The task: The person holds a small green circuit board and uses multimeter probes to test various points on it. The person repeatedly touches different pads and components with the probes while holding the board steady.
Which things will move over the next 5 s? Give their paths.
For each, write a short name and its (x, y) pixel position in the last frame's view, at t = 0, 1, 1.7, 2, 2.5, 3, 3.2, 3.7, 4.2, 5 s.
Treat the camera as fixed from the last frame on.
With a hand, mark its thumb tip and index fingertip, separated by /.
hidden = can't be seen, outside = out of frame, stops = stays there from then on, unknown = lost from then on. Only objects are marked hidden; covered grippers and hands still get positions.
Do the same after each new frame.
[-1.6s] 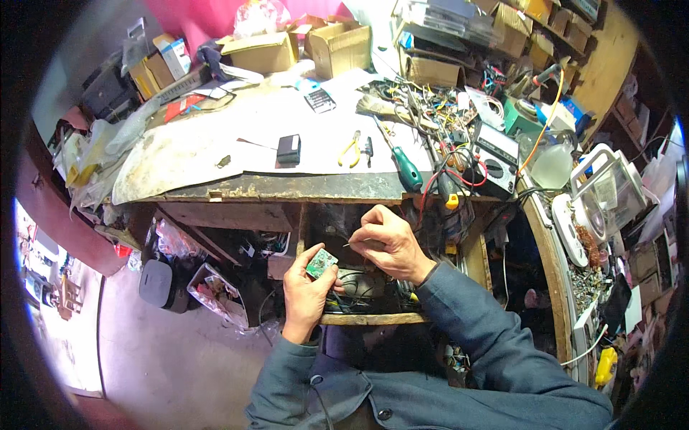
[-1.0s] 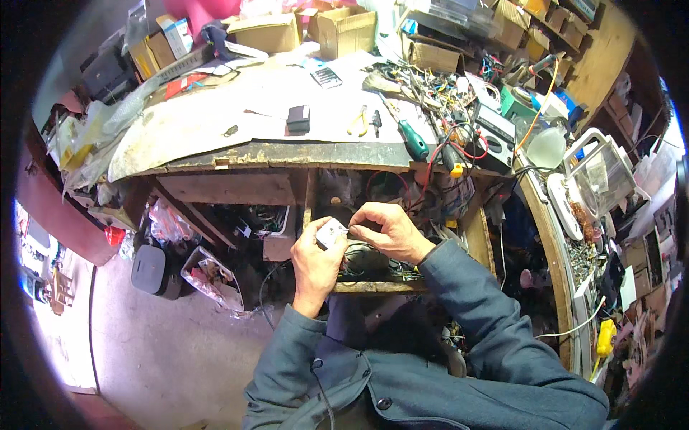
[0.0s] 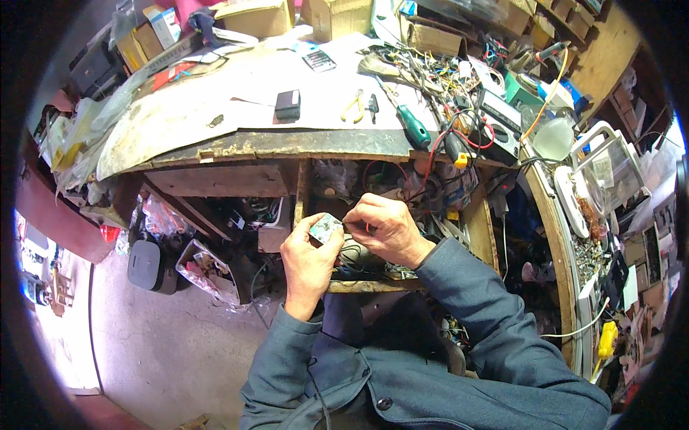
pair of multimeter probes with red and black leads: hidden hidden (394, 223) (400, 218) (400, 223) (425, 195) (437, 210) (397, 194) (390, 194) (395, 207)
thin metal pick: (344, 223) (349, 207) hidden hidden hidden hidden hidden hidden hidden hidden
left hand: (338, 230)/(326, 218) (338, 229)/(326, 216) (336, 227)/(325, 211) (336, 226)/(326, 210) (337, 228)/(327, 212) (330, 224)/(315, 201) (333, 225)/(319, 202) (333, 231)/(317, 206) (334, 234)/(319, 212) (341, 236)/(327, 215)
right hand: (354, 228)/(351, 220) (357, 211)/(358, 203) (397, 165)/(402, 161) (415, 215)/(413, 208) (415, 225)/(412, 221) (427, 218)/(425, 201) (425, 216)/(421, 200) (392, 188)/(389, 185) (378, 200)/(372, 193) (368, 215)/(371, 209)

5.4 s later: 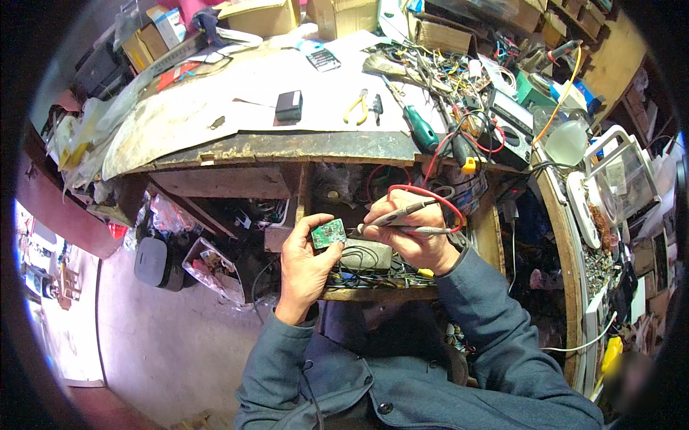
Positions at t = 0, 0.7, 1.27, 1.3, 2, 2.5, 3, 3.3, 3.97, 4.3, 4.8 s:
pair of multimeter probes with red and black leads: (395, 221) (394, 229) (392, 232) (392, 232) (393, 231) (391, 229) (389, 234) (393, 231) (398, 237) stops
right hand: (370, 233)/(371, 225) (363, 239)/(364, 229) (363, 241)/(363, 231) (363, 242)/(363, 232) (364, 242)/(367, 235) (362, 244)/(361, 232) (358, 247)/(360, 239) (359, 246)/(360, 237) (365, 247)/(364, 238) (365, 249)/(363, 238) (365, 250)/(368, 242)

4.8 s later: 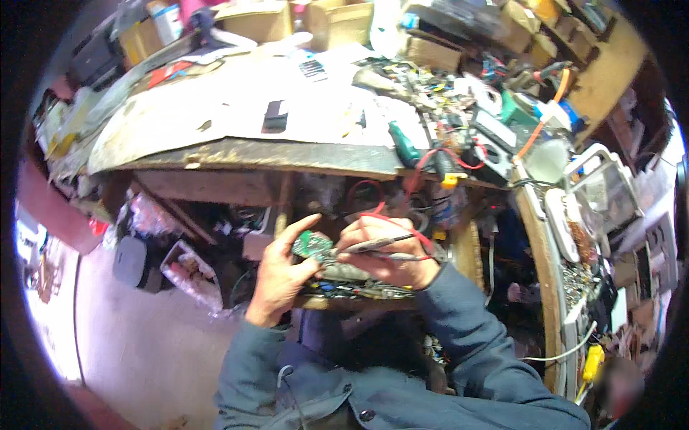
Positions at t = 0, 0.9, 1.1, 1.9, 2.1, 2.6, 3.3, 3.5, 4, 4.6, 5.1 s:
left hand: (321, 261)/(315, 218) (318, 261)/(311, 227) (319, 259)/(312, 226) (322, 262)/(325, 228) stops

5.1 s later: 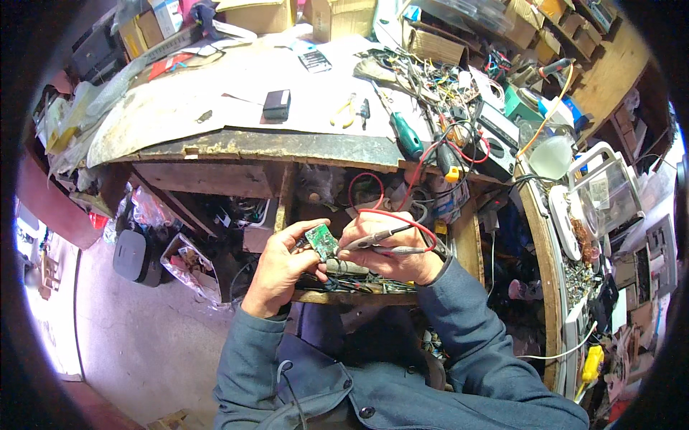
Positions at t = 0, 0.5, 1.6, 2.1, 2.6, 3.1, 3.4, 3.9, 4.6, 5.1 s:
pair of multimeter probes with red and black leads: (377, 243) (376, 240) (387, 223) (386, 223) (386, 224) (386, 226) (382, 225) (387, 220) (383, 208) (381, 210)
left hand: (321, 255)/(328, 223) (320, 254)/(327, 222) (323, 245)/(310, 217) stops
right hand: (345, 257)/(350, 249) (344, 257)/(344, 246) (356, 227)/(359, 218) (351, 230)/(358, 219) (350, 229)/(357, 221) (351, 231)/(358, 222) (348, 232)/(353, 223) (356, 223)/(360, 216) (365, 207)/(363, 201) (360, 211)/(358, 205)

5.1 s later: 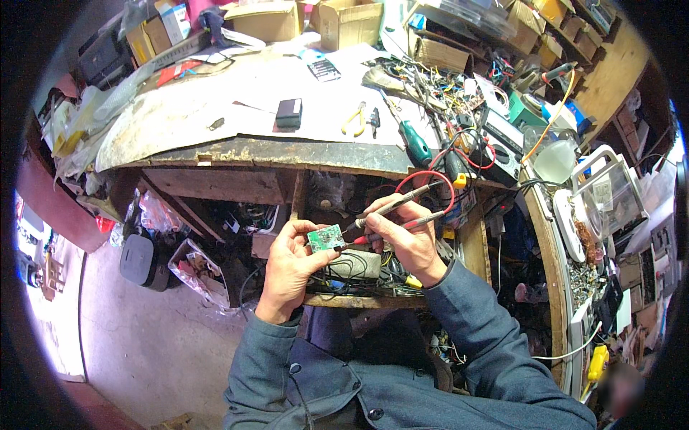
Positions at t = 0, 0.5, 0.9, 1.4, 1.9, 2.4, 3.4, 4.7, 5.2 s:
pair of multimeter probes with red and black leads: (391, 216) (394, 217) (390, 216) (389, 247) (392, 247) (393, 244) stops
left hand: (333, 252)/(318, 227) (335, 252)/(318, 227) (330, 254)/(312, 227) (322, 247)/(319, 220) (322, 248)/(321, 219) (324, 248)/(322, 219) (319, 250)/(318, 220) stops
right hand: (370, 218)/(368, 212) (373, 218)/(370, 213) (366, 218)/(364, 217) (360, 252)/(362, 244) stops

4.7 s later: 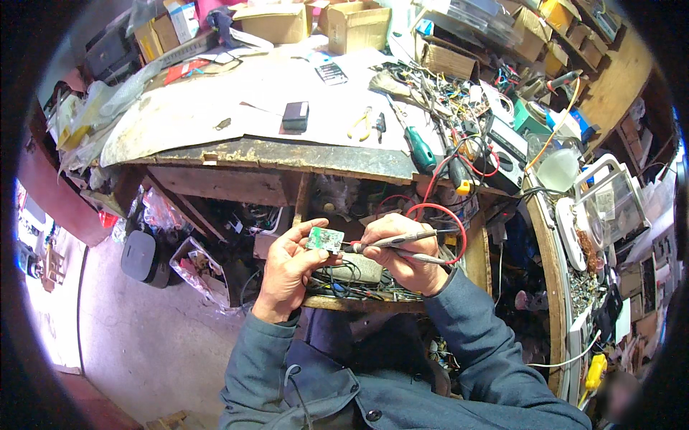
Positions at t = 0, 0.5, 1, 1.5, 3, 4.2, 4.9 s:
pair of multimeter probes with red and black leads: (395, 246) (391, 246) (399, 246) (394, 256) (394, 254) (393, 222) (387, 223)
left hand: (325, 252)/(325, 221) (321, 253)/(321, 222) (322, 251)/(323, 221) (326, 252)/(327, 221) (321, 252)/(320, 221) (327, 255)/(318, 229) (336, 257)/(336, 257)
right hand: (364, 251)/(368, 245) (363, 251)/(366, 245) (367, 250)/(371, 245) (362, 259)/(364, 250) (359, 259)/(361, 247) (368, 230)/(363, 227) (360, 235)/(357, 231)

